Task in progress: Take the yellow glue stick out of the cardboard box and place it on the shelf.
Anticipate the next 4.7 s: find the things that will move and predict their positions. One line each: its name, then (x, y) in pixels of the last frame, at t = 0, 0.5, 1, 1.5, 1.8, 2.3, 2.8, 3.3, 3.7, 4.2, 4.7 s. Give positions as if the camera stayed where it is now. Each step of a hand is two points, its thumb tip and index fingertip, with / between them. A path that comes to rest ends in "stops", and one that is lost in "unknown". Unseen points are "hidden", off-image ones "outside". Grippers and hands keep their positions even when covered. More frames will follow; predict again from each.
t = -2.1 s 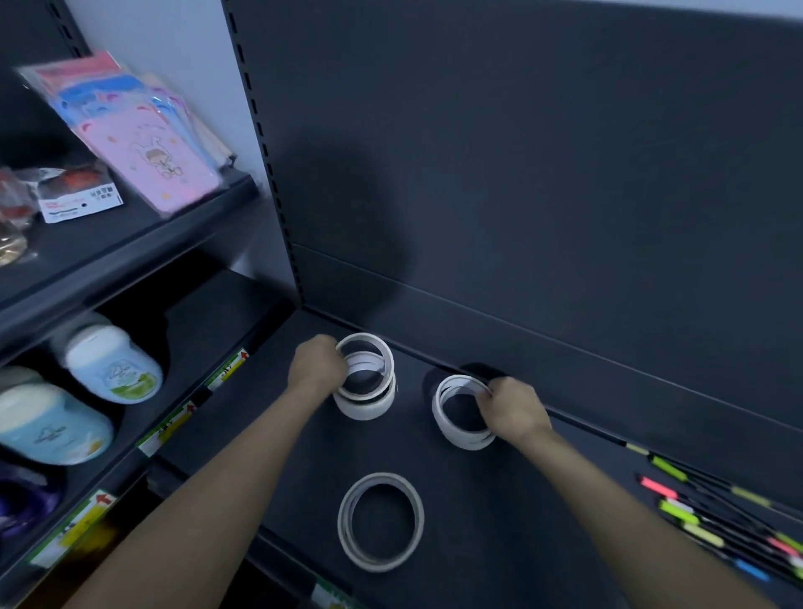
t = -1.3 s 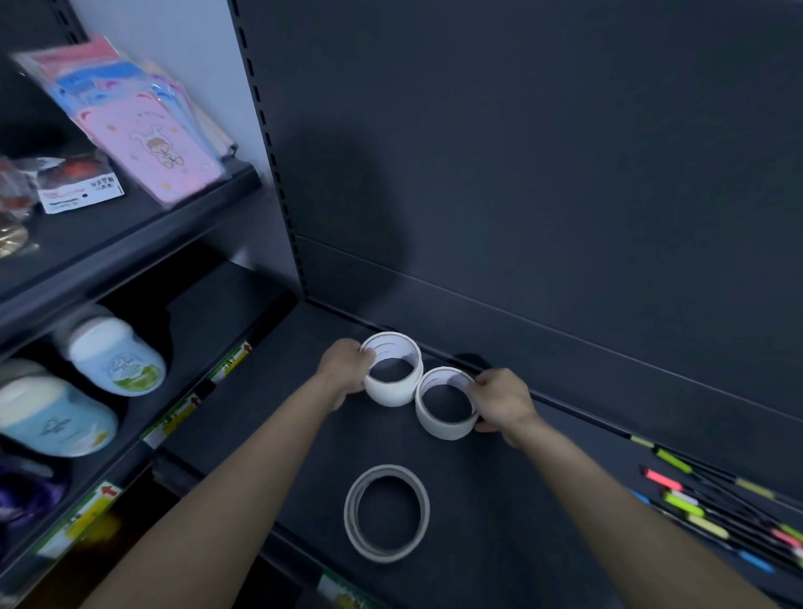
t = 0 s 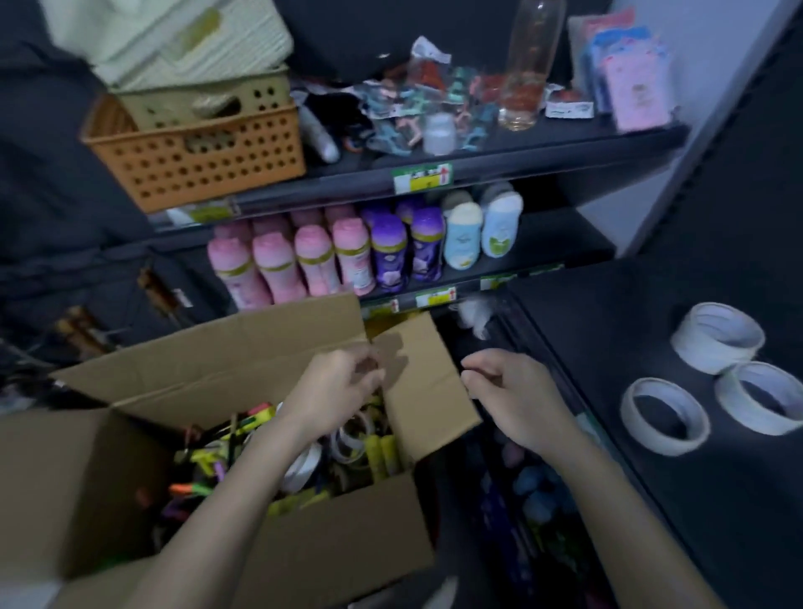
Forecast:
thick bunch of white tape rolls: hidden (251, 459) (282, 456) (292, 458) (292, 462) (276, 471) (265, 456) (207, 439) (201, 442) (196, 434) (223, 427)
small bunch of white tape rolls: hidden (294, 412) (294, 412) (294, 412) (294, 412) (294, 412) (294, 412) (288, 416) (285, 418) (286, 395) (308, 415)
left hand: (383, 367)/(382, 354) (234, 439)/(229, 448) (262, 457)/(270, 439) (286, 448)/(283, 430) (283, 455)/(299, 443) (283, 459)/(300, 452) (253, 439)/(254, 430) (195, 435)/(187, 427) (188, 441)/(179, 426) (195, 426)/(177, 409) (223, 413)/(213, 397)
right hand: (465, 367)/(457, 354) (329, 422)/(331, 423) (338, 419)/(340, 422) (340, 412)/(343, 411) (340, 408)/(348, 409) (345, 413)/(348, 406) (340, 409)/(344, 409) (299, 418)/(300, 393) (301, 420)/(300, 412) (295, 394)/(298, 379) (326, 410)/(316, 403)

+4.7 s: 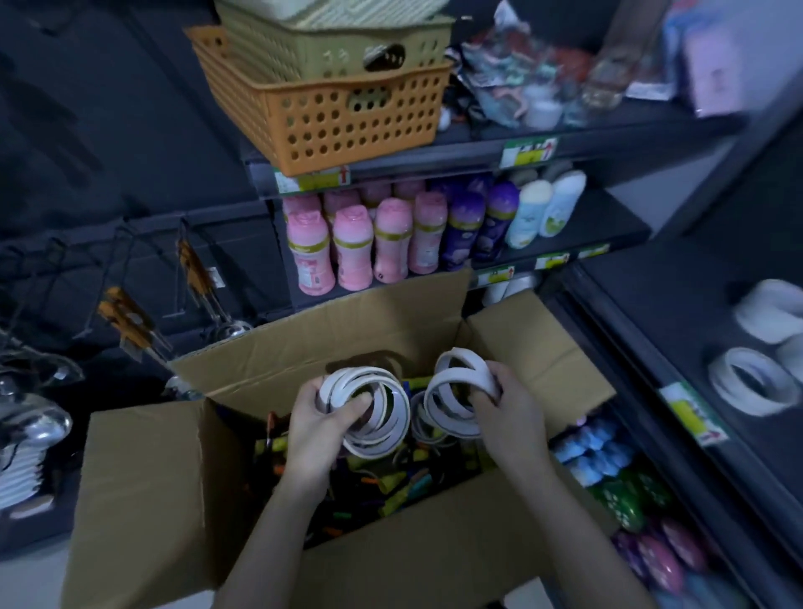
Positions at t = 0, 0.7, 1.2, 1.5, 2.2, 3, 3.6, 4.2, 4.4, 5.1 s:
thick bunch of white tape rolls: (368, 409) (574, 377) (732, 381) (760, 355) (706, 322) (698, 331) (719, 333) (725, 325) stops
small bunch of white tape rolls: (459, 393) (726, 410) outside outside outside outside outside outside outside hidden
left hand: (370, 394)/(346, 378) (623, 365)/(600, 341) outside/(784, 353) outside (756, 305)/(746, 304) (729, 303)/(721, 301) (752, 307)/(727, 288) (690, 372)/(679, 355) (615, 401)/(603, 386) (362, 452)/(359, 440)
right hand: (477, 387)/(467, 381) (756, 405)/(744, 388) outside outside outside outside outside outside/(790, 384) (750, 410)/(731, 400) (523, 434)/(523, 432)

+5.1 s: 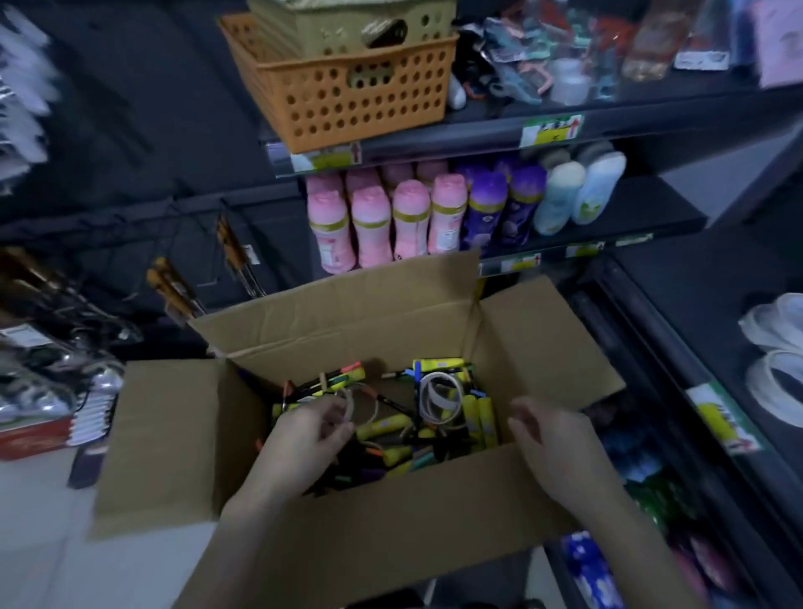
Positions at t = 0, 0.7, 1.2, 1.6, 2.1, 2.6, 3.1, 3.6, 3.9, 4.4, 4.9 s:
bunch of markers with pink and purple caps: hidden hidden hidden (329, 369) (317, 368) (289, 379) (282, 383) (274, 381) (286, 385) (357, 420) (364, 432)
bunch of markers with orange and green caps: hidden hidden hidden hidden hidden (334, 444) (323, 442) (357, 404) (391, 368) (430, 371) (443, 390)
left hand: (353, 419)/(352, 409) (332, 384)/(316, 385) (336, 407)/(315, 389) (325, 382)/(311, 381) (323, 385)/(310, 396) (296, 402)/(286, 405) (288, 399)/(291, 396) (290, 385)/(289, 401) (301, 391)/(301, 401) (357, 448)/(349, 436) (351, 450)/(355, 444)
right hand: (512, 418)/(514, 416) (452, 413)/(449, 408) (448, 409)/(450, 412) (454, 393)/(451, 393) (427, 387)/(428, 372) (345, 470)/(340, 418) (329, 474)/(322, 457) (349, 429)/(352, 429) (369, 366)/(371, 369) (411, 357)/(411, 356) (427, 369)/(423, 375)

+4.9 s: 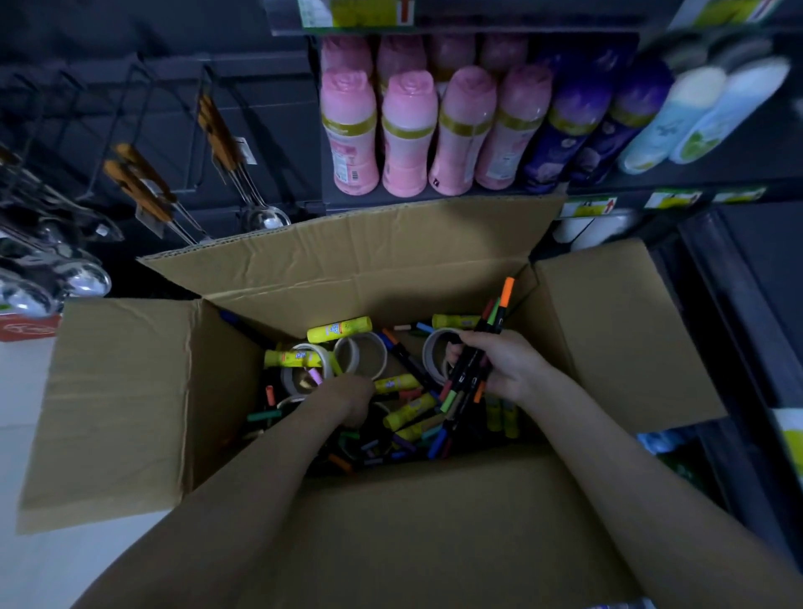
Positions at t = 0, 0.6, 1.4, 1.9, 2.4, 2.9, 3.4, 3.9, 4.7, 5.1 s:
bunch of markers with pink and purple caps: (371, 392) (379, 405) (372, 356) (356, 281) (416, 292) (737, 437) outside outside outside outside
bunch of markers with orange and green caps: (472, 364) (467, 370) (471, 368) (479, 350) (569, 388) outside outside outside outside outside
left hand: (355, 409)/(359, 401) (352, 405)/(358, 393) (375, 370)/(366, 353) (369, 295)/(373, 299) (459, 269)/(444, 286) outside/(798, 420) outside outside outside outside
right hand: (457, 336)/(449, 341) (457, 348)/(451, 354) (469, 338)/(463, 342) (480, 316)/(472, 321) (612, 337)/(605, 344) outside outside outside outside outside

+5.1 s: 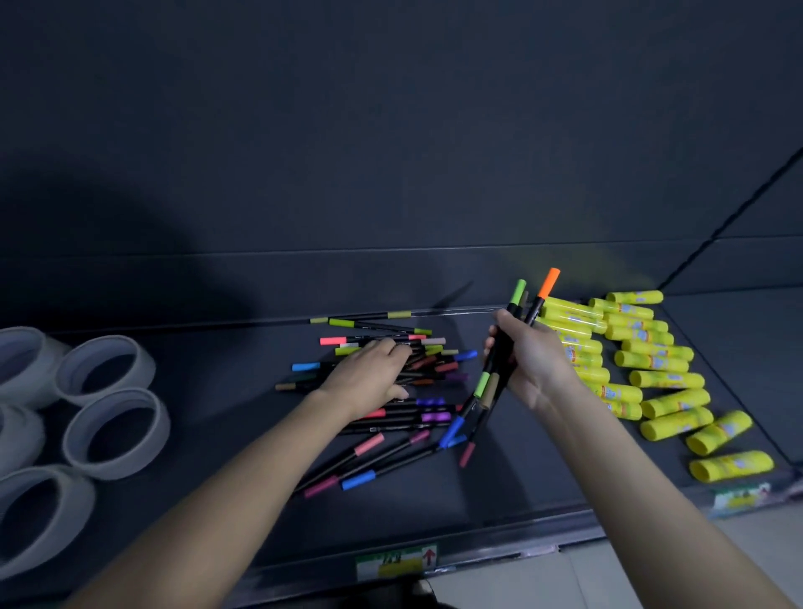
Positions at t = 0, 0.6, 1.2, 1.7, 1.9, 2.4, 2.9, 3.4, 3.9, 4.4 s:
bunch of markers with pink and purple caps: (404, 368) (369, 368) hidden hidden hidden hidden hidden hidden hidden hidden
bunch of markers with orange and green caps: (503, 359) (437, 302) (364, 346) (369, 339) (362, 340) (362, 340) (362, 340) hidden hidden hidden
left hand: (410, 387)/(408, 350) (355, 387)/(330, 343) (295, 407)/(282, 379) (295, 410)/(283, 383) (275, 432)/(260, 407) outside outside unknown
right hand: (494, 313)/(497, 317) (415, 274)/(420, 281) (355, 350)/(354, 338) (355, 343)/(352, 326) (345, 368)/(338, 356) (266, 546)/(250, 525) outside unknown

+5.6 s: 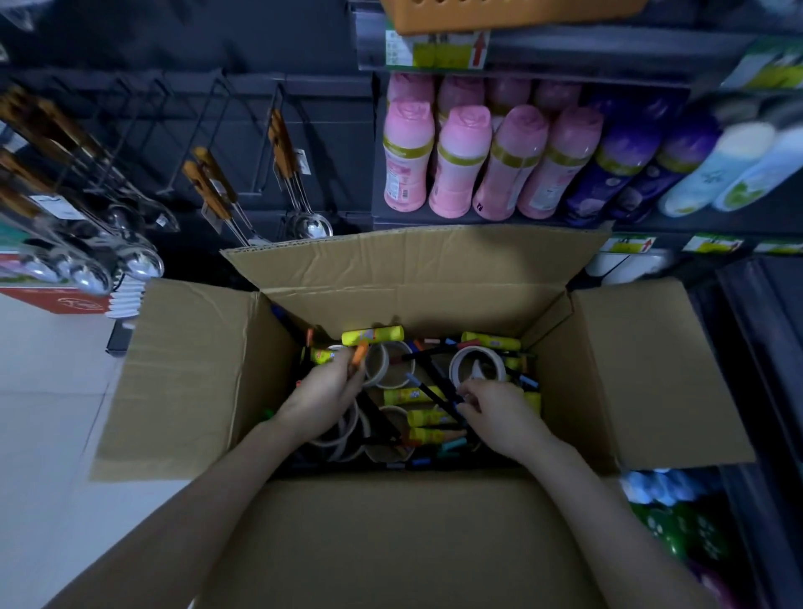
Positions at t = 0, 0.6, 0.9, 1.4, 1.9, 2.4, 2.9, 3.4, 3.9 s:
bunch of markers with orange and red caps: (348, 383) (315, 394) (338, 410) (355, 398) (396, 397) (340, 377) (335, 384) (360, 364) (568, 417)
bunch of markers with teal caps: hidden hidden hidden hidden (473, 391) (451, 395) (458, 424) (503, 380) outside
left hand: (364, 369)/(358, 375) (326, 362)/(322, 361) (358, 400)/(359, 405) (368, 405)/(366, 409) (401, 413)/(388, 407) (354, 356)/(360, 374) (355, 373)/(357, 382) (385, 343)/(376, 365) (618, 411)/(568, 425)
right hand: (457, 398)/(453, 382) (467, 459)/(448, 434) (467, 454)/(448, 437) (453, 442)/(459, 441) (447, 375)/(458, 386) (421, 362)/(423, 358) (433, 418)/(447, 415) (511, 338)/(513, 349) outside

